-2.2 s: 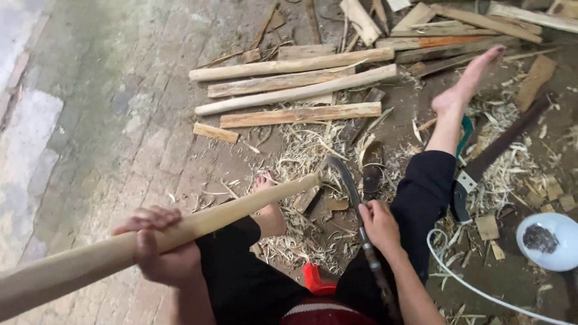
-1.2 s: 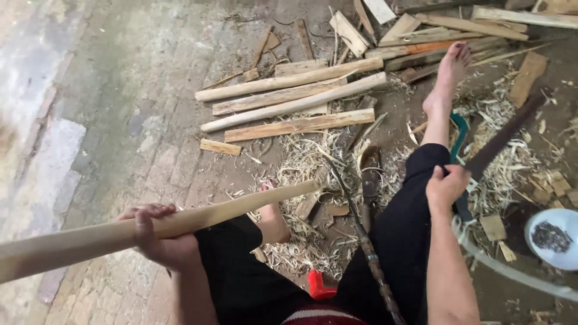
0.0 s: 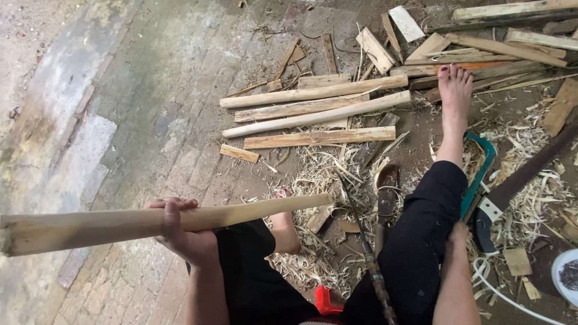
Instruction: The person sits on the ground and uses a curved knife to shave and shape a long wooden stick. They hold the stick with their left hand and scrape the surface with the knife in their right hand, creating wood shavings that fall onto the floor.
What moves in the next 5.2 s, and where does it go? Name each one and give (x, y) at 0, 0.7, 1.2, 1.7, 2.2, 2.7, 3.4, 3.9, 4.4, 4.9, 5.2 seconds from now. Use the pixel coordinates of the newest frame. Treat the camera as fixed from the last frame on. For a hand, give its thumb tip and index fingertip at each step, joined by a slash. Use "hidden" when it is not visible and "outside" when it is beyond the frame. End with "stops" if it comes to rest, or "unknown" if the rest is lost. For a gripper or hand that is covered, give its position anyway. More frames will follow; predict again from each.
long shaved wooden stick: (172, 220) (168, 214) (165, 214) (186, 216) (192, 216) (189, 221) (177, 221) (181, 217) (181, 215) (176, 210) (176, 206)
curved knife with long handle: (366, 246) (366, 246) (366, 246) (366, 252) (359, 255) (349, 261) (317, 261) (314, 258) (307, 260) (320, 254) (304, 259)
left hand: (172, 207)/(163, 203) (172, 200)/(158, 195) (162, 197)/(156, 200) (179, 198)/(172, 199) (174, 207)/(167, 198) (183, 206)/(169, 203) (170, 205)/(156, 206) (175, 192)/(165, 201) (171, 192)/(161, 199) (170, 189)/(163, 193) (180, 184)/(173, 187)
right hand: (463, 204)/(471, 201) (448, 173)/(455, 169) (467, 181)/(475, 181) (344, 248)/(359, 237) (333, 233)/(332, 241) (328, 242)/(334, 257) (307, 260)/(320, 268) (302, 256)/(311, 265) (294, 269)/(303, 270) (316, 236)/(325, 255) (308, 260)/(318, 271)

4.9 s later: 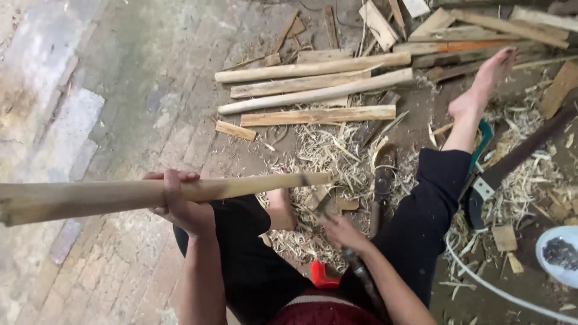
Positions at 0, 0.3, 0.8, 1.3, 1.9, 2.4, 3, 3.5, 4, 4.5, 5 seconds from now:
long shaved wooden stick: (176, 191) (176, 187) (174, 180) (176, 172) (174, 153) (176, 144) (179, 151) (181, 157) (201, 202) (207, 230) (201, 230)
curved knife with long handle: (336, 231) (316, 237) (323, 234) (328, 228) (324, 223) (334, 222) (321, 227) (338, 219) (321, 197) (313, 200) (308, 198)
left hand: (168, 169)/(161, 174) (179, 164)/(170, 167) (174, 156)/(169, 163) (179, 148)/(173, 155) (183, 130)/(174, 135) (173, 119)/(166, 122) (168, 131)/(166, 130) (191, 134)/(169, 132) (199, 184)/(170, 181) (183, 227)/(166, 229) (187, 222)/(160, 230)
right hand: (317, 214)/(326, 233) (309, 238)/(319, 249) (317, 219)/(329, 235) (326, 213)/(337, 234) (323, 216)/(335, 237) (333, 210)/(342, 231) (317, 228)/(326, 242) (330, 217)/(338, 231) (315, 225)/(316, 238) (310, 228)/(307, 239) (312, 223)/(313, 227)

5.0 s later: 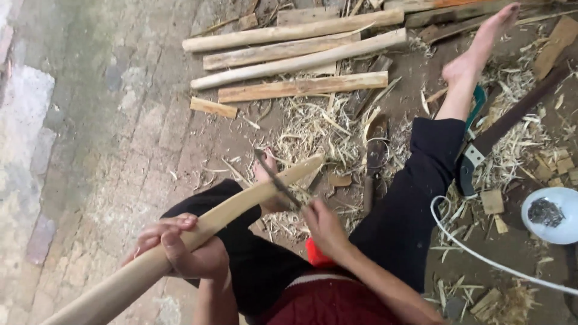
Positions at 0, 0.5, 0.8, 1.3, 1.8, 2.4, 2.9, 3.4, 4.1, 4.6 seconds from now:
long shaved wooden stick: (185, 239) (179, 230) (180, 230) (180, 229) (174, 205) (174, 192) (178, 192) (166, 198) (153, 194) (154, 200)
curved knife with long handle: (309, 217) (304, 220) (325, 210) (301, 222) (313, 210) (331, 218) (330, 223) (330, 218) (315, 215) (305, 226)
left hand: (167, 231)/(136, 245) (160, 218)/(149, 223) (167, 216)/(149, 224) (160, 218)/(142, 222) (158, 186)/(140, 196) (154, 179)/(134, 175) (150, 174)/(147, 186) (167, 175)/(156, 189) (152, 165)/(141, 179) (149, 169)/(139, 185)
right hand: (306, 211)/(306, 214) (299, 212)/(297, 219) (315, 195)/(316, 205) (295, 219)/(296, 222) (302, 201)/(307, 209) (320, 208)/(316, 209) (314, 206)/(314, 206) (319, 204)/(317, 213) (310, 210)/(303, 208) (299, 230)/(293, 220)

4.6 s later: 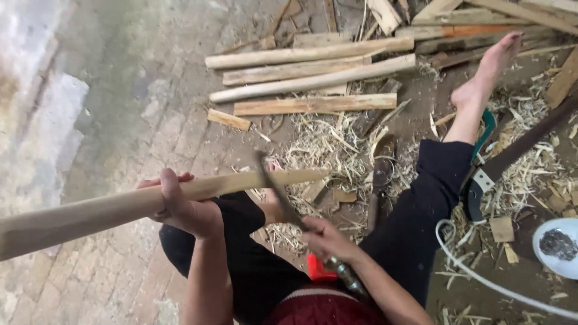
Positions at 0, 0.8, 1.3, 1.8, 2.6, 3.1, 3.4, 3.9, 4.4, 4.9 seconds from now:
long shaved wooden stick: (167, 197) (181, 197) (186, 195) (188, 194) (179, 187) (172, 182) (168, 183) (166, 177) stops
curved knife with long handle: (309, 233) (316, 228) (320, 227) (311, 238) (318, 227) (316, 228) (319, 226) (305, 227) (309, 223) (323, 214)
left hand: (165, 168)/(155, 182) (174, 182)/(165, 182) (170, 180)/(159, 181) (165, 181)/(160, 186) (162, 162)/(152, 174) (148, 160)/(144, 173) (144, 161)/(143, 174) (138, 154)/(135, 165) (142, 157)/(138, 166) (140, 161)/(132, 164)
right hand: (303, 236)/(298, 227) (311, 229)/(304, 218) (312, 227)/(307, 218) (303, 246)/(307, 238) (306, 223)/(304, 216) (305, 222)/(308, 220) (306, 216)/(307, 213) (294, 229)/(294, 222) (301, 222)/(301, 217) (313, 207)/(309, 203)

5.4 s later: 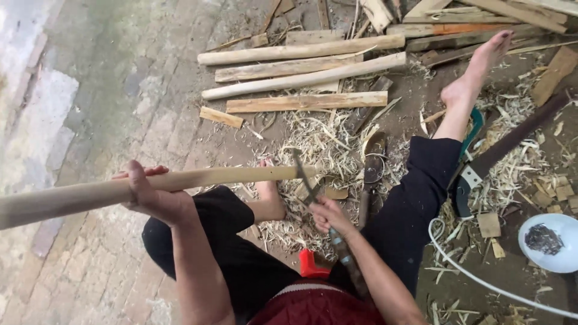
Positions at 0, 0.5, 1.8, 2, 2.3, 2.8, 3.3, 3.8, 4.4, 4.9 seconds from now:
long shaved wooden stick: (154, 185) (158, 183) (172, 181) (170, 182) (170, 186) (169, 190) (180, 210) (195, 248) (197, 252) (187, 265)
curved knife with long handle: (325, 217) (333, 215) (302, 230) (308, 225) (298, 240) (315, 221) (345, 220) (343, 218) stops
left hand: (130, 160)/(124, 172) (133, 161)/(129, 170) (136, 176)/(141, 170) (137, 182)/(141, 171) (134, 193)/(135, 170) (137, 195)/(139, 178) (149, 233)/(130, 192) (161, 247)/(122, 248) (154, 252)/(111, 263) (133, 280)/(98, 275)
right hand: (311, 205)/(313, 203) (320, 201)/(325, 203) (291, 234)/(290, 226) (298, 218)/(299, 212) (291, 245)/(290, 237) (298, 220)/(306, 217) (341, 202)/(339, 203) (335, 194)/(334, 199) (334, 197)/(333, 198) (333, 199)/(335, 202)

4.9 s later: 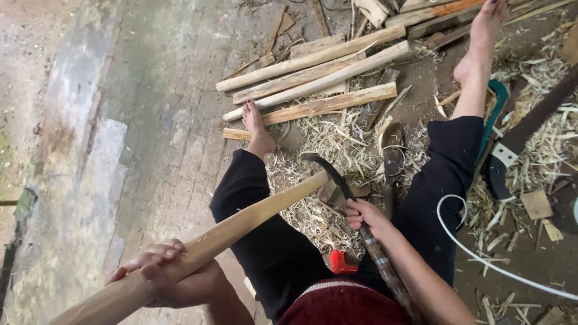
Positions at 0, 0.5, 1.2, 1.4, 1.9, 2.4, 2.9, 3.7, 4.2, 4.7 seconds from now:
long shaved wooden stick: (190, 257) (199, 249) (197, 235) (192, 233) (185, 206) (186, 206) (182, 222) (187, 206) (197, 208) (204, 203)
curved knife with long handle: (359, 221) (354, 224) (339, 223) (339, 220) (331, 222) (334, 226) (340, 218) (333, 230) (333, 229) (338, 225)
left hand: (142, 268)/(114, 263) (140, 262)/(110, 266) (140, 249)/(104, 255) (137, 240)/(104, 249) (168, 192)/(122, 198) (186, 195)/(134, 186) (193, 213)/(141, 201) (180, 204)/(144, 190) (184, 200)/(159, 191) (191, 188)/(157, 181)
right hand: (349, 203)/(352, 205) (342, 204)/(337, 203) (327, 213)/(328, 216) (331, 213)/(334, 220) (321, 218)/(310, 207) (323, 221)/(316, 220) (330, 213)/(322, 210) (321, 224)/(315, 221) (319, 221)/(310, 210) (325, 216)/(325, 219)

